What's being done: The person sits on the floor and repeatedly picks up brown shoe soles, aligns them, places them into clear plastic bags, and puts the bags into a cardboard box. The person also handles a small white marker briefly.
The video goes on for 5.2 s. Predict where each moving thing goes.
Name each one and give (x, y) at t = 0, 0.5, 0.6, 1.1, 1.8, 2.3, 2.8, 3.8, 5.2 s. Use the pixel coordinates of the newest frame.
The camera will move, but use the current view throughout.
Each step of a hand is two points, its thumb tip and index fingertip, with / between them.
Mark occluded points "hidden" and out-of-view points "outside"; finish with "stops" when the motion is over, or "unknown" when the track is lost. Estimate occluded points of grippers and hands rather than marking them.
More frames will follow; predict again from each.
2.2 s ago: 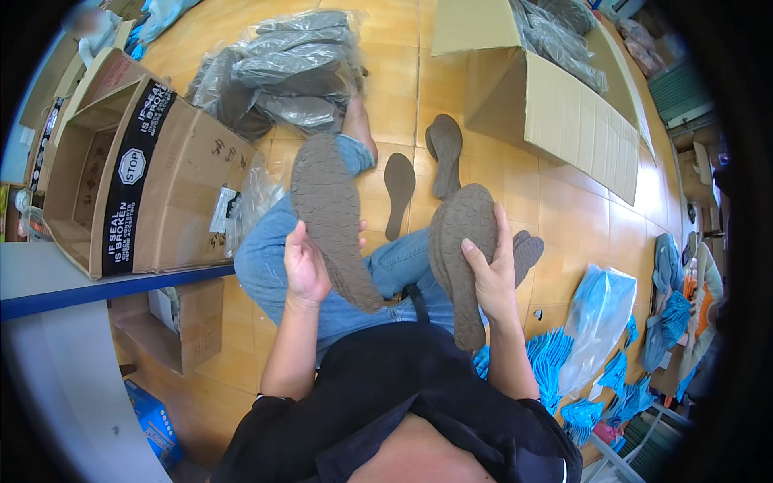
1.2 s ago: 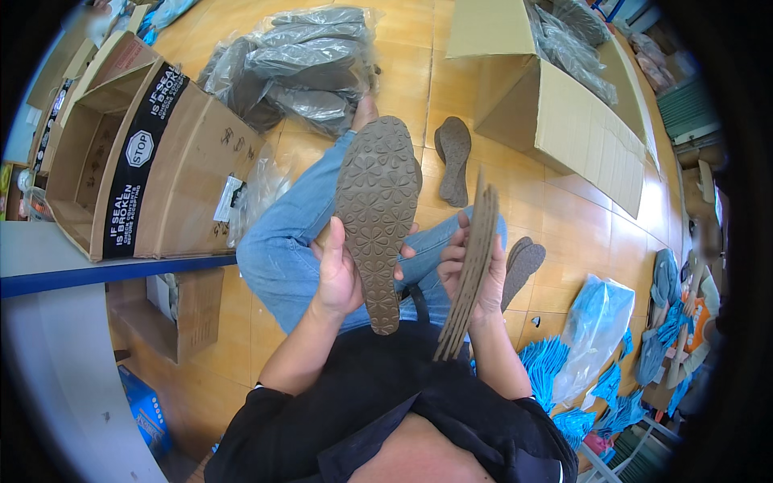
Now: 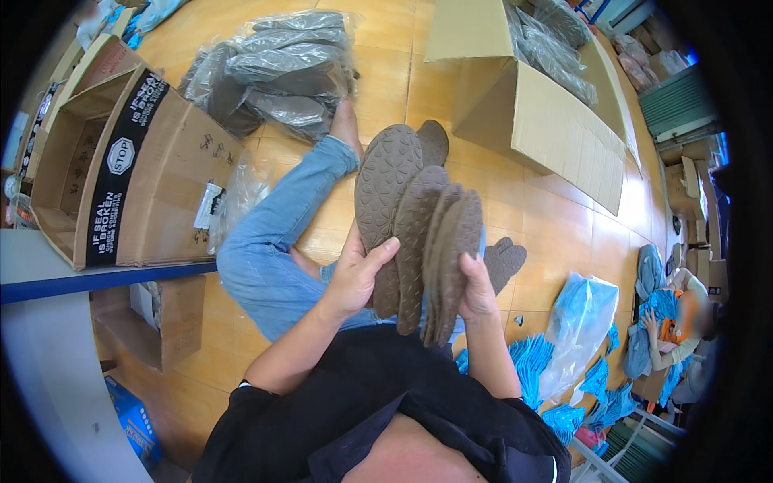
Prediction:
stack of brown shoe soles: (440, 258) (440, 267) (448, 268) (453, 280) (404, 206) (383, 161) (400, 154) (423, 177) (359, 209)
small pile of brown shoe soles: (432, 142) (432, 142) (432, 142) (432, 142) (432, 142) (443, 150) (457, 151) hidden hidden
brown patterned shoe sole: (385, 205) (362, 205) (368, 206) hidden hidden hidden hidden hidden hidden
single brown shoe sole: hidden hidden hidden (384, 191) (344, 205) stops
left hand: (371, 226)/(385, 200) (333, 212)/(367, 200) (338, 212)/(372, 204) (390, 226)/(381, 212) (351, 218)/(345, 210) (386, 160)/(364, 155) (407, 171)/(385, 154) (424, 206)/(422, 152) (326, 237)/(360, 191)
right hand: (467, 255)/(448, 233) (476, 237)/(429, 222) (490, 244)/(440, 220) (484, 264)/(455, 251) (403, 206)/(395, 201) (422, 155)/(448, 160) (417, 154)/(453, 148) (456, 183)/(455, 177) (398, 269)/(448, 175)

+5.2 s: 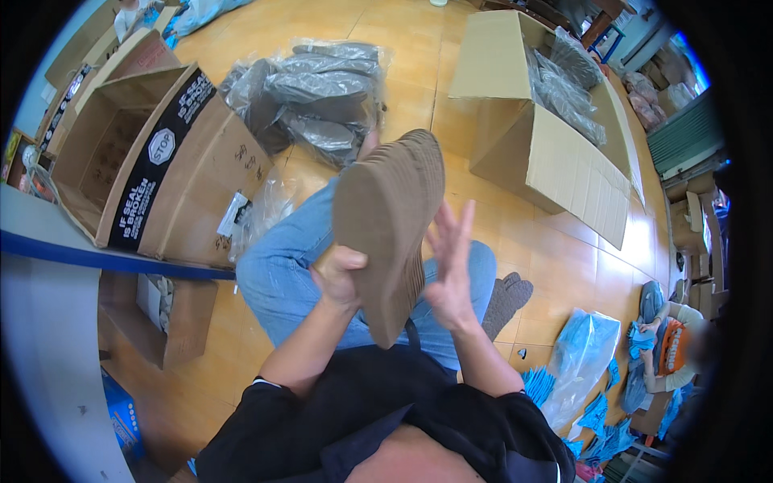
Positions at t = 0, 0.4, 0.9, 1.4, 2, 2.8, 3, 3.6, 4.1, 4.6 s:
stack of brown shoe soles: (389, 229) (432, 239) (471, 224) (497, 197) (449, 269) (491, 322) (493, 319) (486, 333) (467, 324) (455, 297)
clear plastic bag: (263, 213) (263, 213) (263, 213) (265, 209) (382, 178) (449, 249) (446, 250) (421, 249) (389, 245) (404, 219)
left hand: (357, 251)/(390, 213) (387, 258)/(360, 210) (296, 197)/(291, 181) (271, 187)/(267, 183) (386, 214)/(411, 191) (425, 277)/(468, 253) (417, 285)/(461, 254) (414, 298)/(457, 266) (417, 290)/(455, 257) (446, 321)/(486, 296)
right hand: (424, 284)/(469, 206) (469, 228)/(424, 219) (508, 204)/(477, 184) (453, 254)/(546, 206) (458, 340)/(475, 247) (502, 354)/(499, 294) (507, 354)/(505, 285) (492, 347)/(482, 303) (470, 325)/(458, 306) (479, 288)/(451, 295)

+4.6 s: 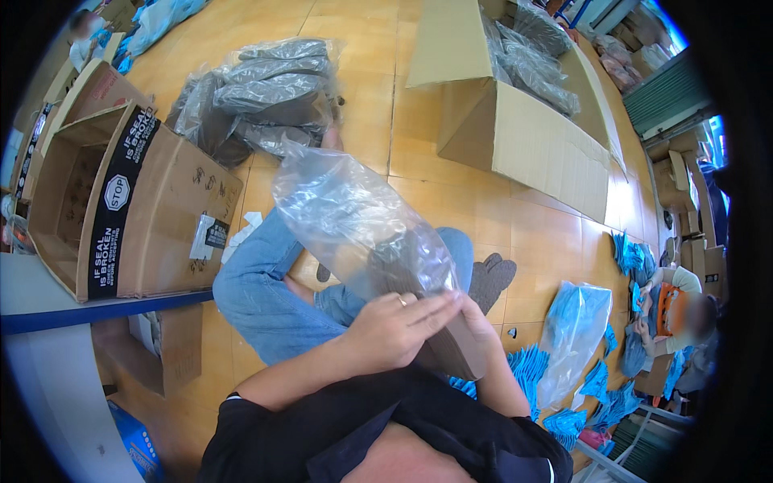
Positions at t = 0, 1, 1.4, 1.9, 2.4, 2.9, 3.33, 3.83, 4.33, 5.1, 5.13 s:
stack of brown shoe soles: (429, 296) (421, 243) (416, 244) (439, 218) (422, 228) (418, 115) (542, 17) (528, 39) (531, 41) hidden hidden
single brown shoe sole: (324, 268) (324, 268) (324, 268) (324, 268) (324, 268) (324, 268) (324, 268) hidden hidden (333, 233) (332, 235)
clear plastic bag: (362, 227) (425, 219) (419, 230) (444, 219) (426, 231) (443, 117) (554, 20) (537, 39) (540, 42) hidden hidden
left hand: (418, 326)/(455, 300) (411, 345)/(434, 327) (402, 246)/(367, 197) (415, 244)/(426, 232) (393, 220)/(415, 211) (407, 96)/(425, 96) outside (534, 27)/(514, 34) (536, 21)/(533, 35) (330, 246)/(315, 242) (329, 249)/(313, 244)
right hand: (452, 285)/(425, 293) (462, 240)/(426, 226) (421, 248)/(408, 239) (454, 224)/(470, 191) (455, 246)/(463, 221) (529, 265)/(531, 264) (522, 290)/(538, 291) (517, 292)/(533, 293) (516, 294)/(532, 295) (529, 279)/(539, 279) (526, 279)/(536, 279)

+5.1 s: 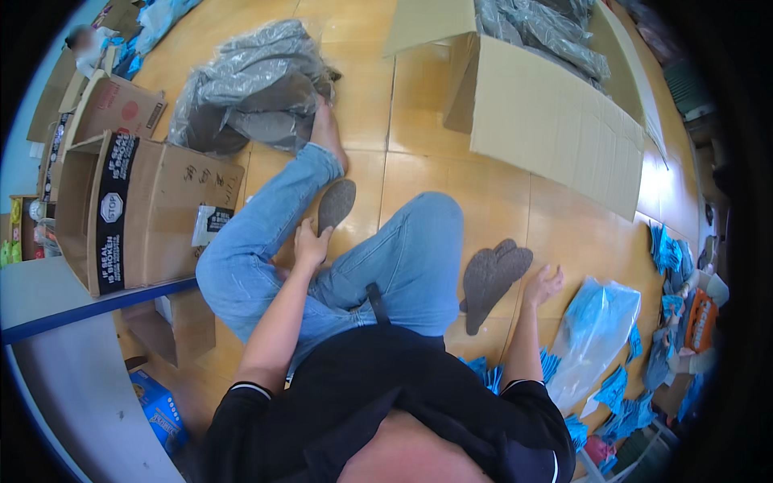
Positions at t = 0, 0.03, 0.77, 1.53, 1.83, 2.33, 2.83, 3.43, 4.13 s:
single brown shoe sole: (332, 210) (333, 211) (371, 228) (359, 233) (313, 245) (347, 240) (322, 234) (313, 286) (307, 282)
small white chalk marker: hidden hidden hidden (229, 282) (194, 271) (251, 262) (195, 286) (242, 251) (233, 245)
left hand: (326, 225)/(312, 221) (327, 228)/(311, 223) (204, 264)/(207, 259) (236, 284)/(234, 285) (219, 272)/(213, 268) (271, 264)/(265, 257) (209, 287)/(210, 283) (272, 251)/(279, 239) (267, 248)/(271, 235)
right hand: (548, 266)/(561, 267) (544, 266)/(556, 267) (368, 228)/(367, 213) (354, 237)/(365, 214) (314, 252)/(324, 210) (349, 250)/(362, 207) (323, 246)/(337, 195) (296, 278)/(311, 219) (307, 261)/(315, 216)

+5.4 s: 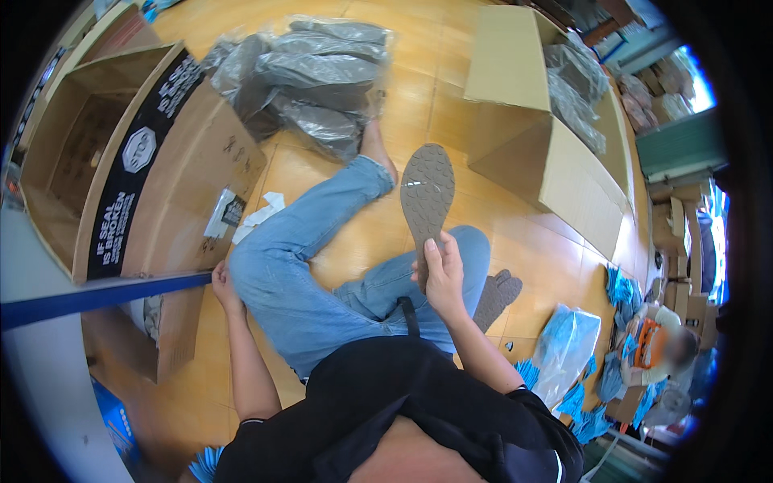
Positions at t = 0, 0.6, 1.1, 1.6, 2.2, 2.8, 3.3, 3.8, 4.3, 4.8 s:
single brown shoe sole: (426, 210) (234, 334) stops
fanned bunch of brown shoe soles: (496, 297) (496, 297) (496, 297) (494, 298) (483, 291) (483, 275) (527, 251) (419, 243) (407, 241) (401, 252)
left hand: (227, 266)/(226, 262) (243, 337)/(238, 331) (243, 330)/(236, 324) (250, 252)/(247, 239) (318, 250)/(316, 236) (356, 250)/(358, 241) (446, 282)/(436, 235) (387, 248)/(390, 233) (357, 238)/(355, 218) (375, 252)/(346, 210)
right hand: (429, 242)/(426, 231) (345, 308)/(328, 282) (393, 273)/(393, 250) (487, 310)/(501, 311) (480, 288)/(494, 297) (475, 271)/(487, 284) (513, 259)/(534, 234) (443, 251)/(456, 207) (437, 251)/(464, 207) (448, 240)/(450, 214)

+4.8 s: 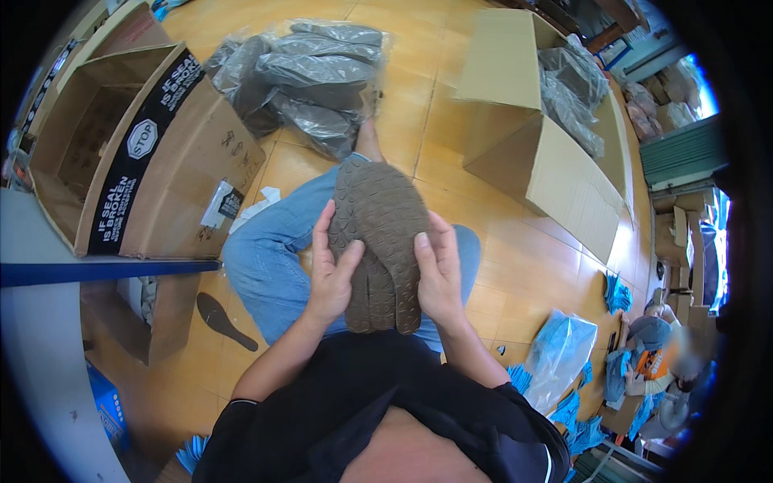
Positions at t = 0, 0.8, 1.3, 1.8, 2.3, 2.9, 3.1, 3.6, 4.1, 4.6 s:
fanned bunch of brown shoe soles: (379, 242) (385, 236) (375, 243) (385, 247) (377, 245) (371, 246) (383, 243) (416, 254) (422, 266) (400, 247)
left hand: (356, 243)/(330, 202) (351, 231)/(344, 205) (344, 234)/(350, 209) (360, 241)/(359, 219) (354, 238)/(356, 217) (333, 234)/(350, 217) (350, 248)/(348, 211) (400, 319)/(391, 238) (400, 331)/(396, 255) (332, 241)/(312, 197)
right hand: (428, 233)/(432, 207) (430, 234)/(445, 208) (406, 247)/(434, 214) (419, 245)/(428, 217) (418, 241)/(427, 224) (403, 240)/(405, 226) (409, 241)/(418, 228) (390, 280)/(428, 199) (394, 286)/(427, 207) (417, 277)/(435, 246)

